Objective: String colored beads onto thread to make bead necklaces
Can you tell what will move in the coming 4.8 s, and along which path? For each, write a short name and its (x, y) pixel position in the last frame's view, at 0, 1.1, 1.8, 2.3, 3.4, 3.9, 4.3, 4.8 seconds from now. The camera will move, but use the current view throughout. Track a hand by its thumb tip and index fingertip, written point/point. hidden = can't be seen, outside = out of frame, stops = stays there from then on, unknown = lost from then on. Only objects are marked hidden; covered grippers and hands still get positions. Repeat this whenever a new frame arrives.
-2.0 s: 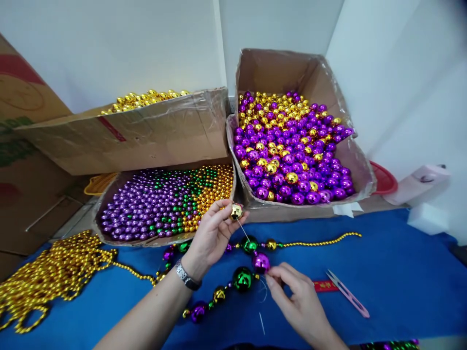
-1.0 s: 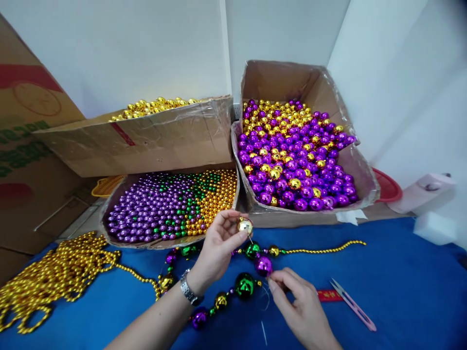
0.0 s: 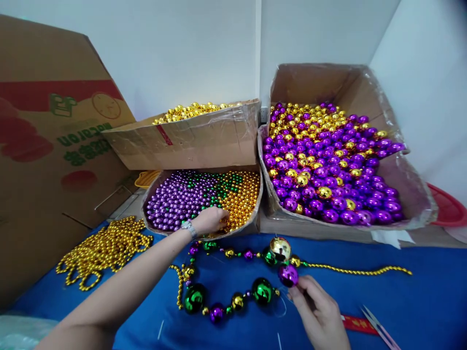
long beading needle: hidden (258, 233) (281, 256) (311, 254) (342, 245) (325, 254) (289, 272) (300, 276)
medium purple bead: (288, 275) (277, 274) (289, 283) (296, 284) (291, 281) stops
medium pale gold bead: (279, 250) (261, 244) (282, 262) (297, 261) (310, 306) stops
small lilac bead: hidden (253, 223) (277, 255) (287, 274) (316, 327) stops
left hand: (228, 223)/(228, 222) (254, 219)/(256, 219) (288, 250)/(288, 250) (317, 247)/(322, 246) unknown
right hand: (294, 287)/(289, 294) (290, 288)/(286, 298) (302, 292)/(298, 281) (312, 273)/(300, 265) (327, 286)/(315, 278) (323, 301)/(308, 294) (303, 322)/(288, 312) (326, 336)/(309, 320)

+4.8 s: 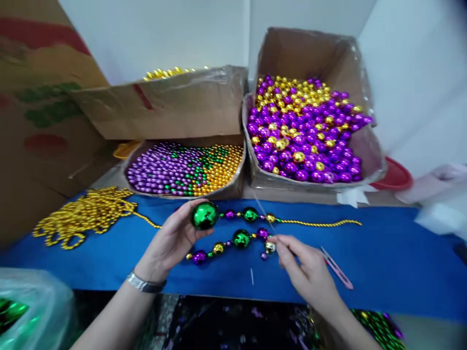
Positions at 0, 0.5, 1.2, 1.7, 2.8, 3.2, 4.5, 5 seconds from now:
long beading needle: (265, 216) (306, 216) (321, 221) (322, 232) (309, 231) (311, 232) (296, 242) (337, 233)
large green bead: (204, 216) (219, 227) (267, 282) (257, 284) (256, 282) (256, 281) (257, 270) (254, 270)
left hand: (195, 209)/(205, 202) (217, 218)/(224, 210) (271, 296)/(292, 261) (261, 294)/(275, 259) (258, 279)/(280, 256) (258, 280)/(278, 260) (260, 292)/(272, 273) (272, 260)/(279, 254)
right hand: (280, 252)/(269, 245) (311, 252)/(301, 242) (319, 264)/(308, 257) (319, 271)/(309, 262) (320, 270)/(310, 255) (322, 268)/(312, 256) (303, 277)/(297, 266) (323, 263)/(316, 254)

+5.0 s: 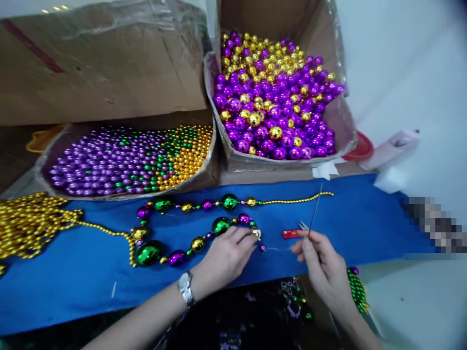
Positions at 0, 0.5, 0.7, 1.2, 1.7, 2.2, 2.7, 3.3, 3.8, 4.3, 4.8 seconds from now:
long beading needle: (315, 211) (371, 204) (396, 206) (368, 205) (334, 226) (304, 260) (302, 259) (299, 256) (296, 251) (297, 247) (297, 247)
multicolored bead necklace: (198, 243) (207, 232) (211, 225) (213, 224) (214, 224) (212, 223) (211, 224) (211, 223) (210, 223) (186, 206) (186, 206)
medium purple bead: (244, 220) hidden hidden hidden (244, 216) (249, 214) (252, 215) (257, 219) stops
medium pale gold bead: (256, 234) (268, 229) (269, 224) (271, 223) (272, 224) (272, 226) (273, 228) (275, 231) stops
small lilac bead: (262, 248) (281, 234) (283, 227) (284, 226) (280, 230) (281, 231) (281, 232) (286, 237) (287, 240) (290, 239) (291, 240)
left hand: (253, 248)/(261, 240) (264, 230)/(270, 225) (265, 223)/(261, 225) (264, 223)/(267, 221) (283, 234)/(283, 230) (285, 236)/(286, 232) (287, 238)/(287, 234) (292, 246)/(291, 239) (290, 250)/(289, 236) (283, 247)/(288, 228) (284, 248)/(285, 231)
right hand: (303, 243)/(296, 234) (348, 236)/(339, 226) (368, 229)/(359, 222) (356, 232)/(346, 227) (342, 267)/(331, 258) (326, 279)/(313, 271) (321, 275)/(310, 272) (316, 272)/(306, 268) (311, 263)/(301, 260) (314, 259)/(303, 254) (313, 259)/(301, 253)

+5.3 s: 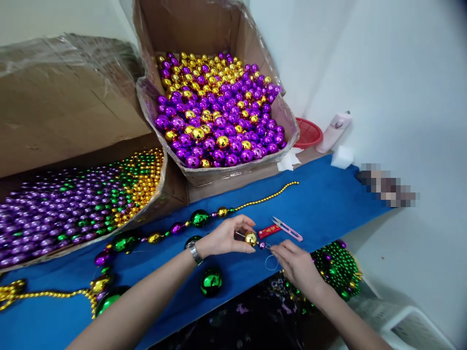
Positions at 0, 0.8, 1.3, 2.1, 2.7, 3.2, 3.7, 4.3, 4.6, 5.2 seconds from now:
long beading needle: (269, 248) (268, 232) (267, 221) (303, 180) (279, 194) (259, 206) (231, 210) (224, 225) (229, 226) (235, 226)
medium pale gold bead: (250, 239) (253, 232) (248, 229) (248, 229) hidden hidden hidden hidden hidden hidden
small lilac bead: (262, 246) hidden hidden hidden hidden (245, 240) stops
medium gold bead: hidden hidden hidden hidden hidden hidden (195, 181) (194, 211) (192, 213) (196, 213)
left hand: (255, 253)/(256, 229) (261, 239)/(259, 230) (255, 234)/(257, 226) (256, 242)/(259, 223) (260, 252)/(266, 221) (202, 137)/(198, 125) (191, 178)/(194, 170) (198, 219)/(195, 199) (196, 222)/(197, 202) (198, 222)/(204, 202)
right hand: (276, 254)/(268, 252) (261, 225)/(254, 223) (283, 222)/(277, 218) (297, 192)/(289, 195) (274, 214)/(270, 211) (260, 223)/(252, 222) (248, 239)/(235, 233) (248, 246)/(237, 240) (256, 245)/(244, 238) (263, 243)/(252, 235)

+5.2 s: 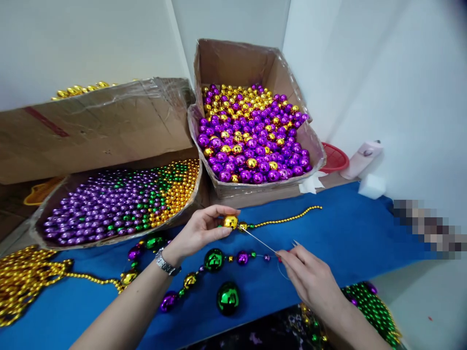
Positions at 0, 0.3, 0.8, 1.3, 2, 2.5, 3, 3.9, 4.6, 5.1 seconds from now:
long beading needle: (260, 241) (262, 241) (261, 242) (288, 217) (290, 212) (249, 241) (248, 244) (257, 247) (254, 234) (238, 244)
small lilac bead: (267, 259) (267, 259) (267, 259) (267, 259) (276, 258) (231, 227) (231, 229) hidden (270, 285) (270, 285)
large green bead: (228, 298) (228, 298) (228, 298) (228, 298) (228, 298) (228, 298) (228, 298) (228, 298) (218, 248) (204, 236)
medium gold bead: (231, 223) (231, 224) (236, 228) (298, 233) (297, 231) (267, 257) (265, 259) (266, 260) (256, 280) (256, 280)
left hand: (233, 231)/(237, 213) (233, 232)/(240, 215) (240, 236)/(245, 216) (270, 246)/(273, 244) (275, 260)/(277, 253) (228, 227)/(231, 220) (230, 229)/(233, 221) (248, 243)/(252, 240) (218, 252)/(221, 234) (190, 234)/(200, 218)
right hand: (289, 264)/(277, 254) (292, 264)/(278, 255) (293, 263)/(280, 253) (307, 247)/(298, 245) (305, 244)/(298, 245) (283, 271)/(274, 272) (281, 272)/(273, 273) (270, 259)/(261, 256) (274, 261)/(263, 257) (264, 269)/(253, 263)

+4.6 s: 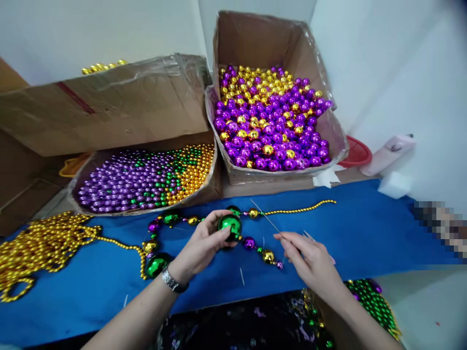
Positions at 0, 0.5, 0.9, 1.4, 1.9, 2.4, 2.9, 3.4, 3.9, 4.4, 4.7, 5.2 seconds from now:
long beading needle: (266, 217) (250, 226) (248, 234) (249, 234) (247, 233) (252, 236) (253, 237) (254, 241) (246, 227) (238, 213) (235, 211) (236, 210)
large green bead: (230, 227) (216, 215) (215, 212) (216, 212) (217, 212) (233, 222) (233, 223) (240, 230) (244, 233) (252, 226) (249, 228) (248, 225)
left hand: (232, 229)/(234, 214) (206, 210)/(215, 198) (203, 204)/(225, 209) (203, 205)/(229, 210) (206, 205)/(231, 210) (225, 217)/(236, 212) (223, 217)/(234, 215) (233, 225)/(239, 216) (236, 231)/(241, 212) (190, 174)/(188, 171) (191, 171)/(194, 168) (218, 195)/(223, 190)
right hand: (286, 244)/(274, 239) (274, 250)/(264, 244) (271, 255)/(260, 250) (272, 255)/(261, 251) (271, 253)/(261, 249) (267, 251)/(258, 246) (268, 250)/(258, 245) (265, 250)/(255, 244) (261, 245)/(252, 247) (264, 242)/(262, 250) (263, 242)/(254, 242) (265, 241)/(255, 238)

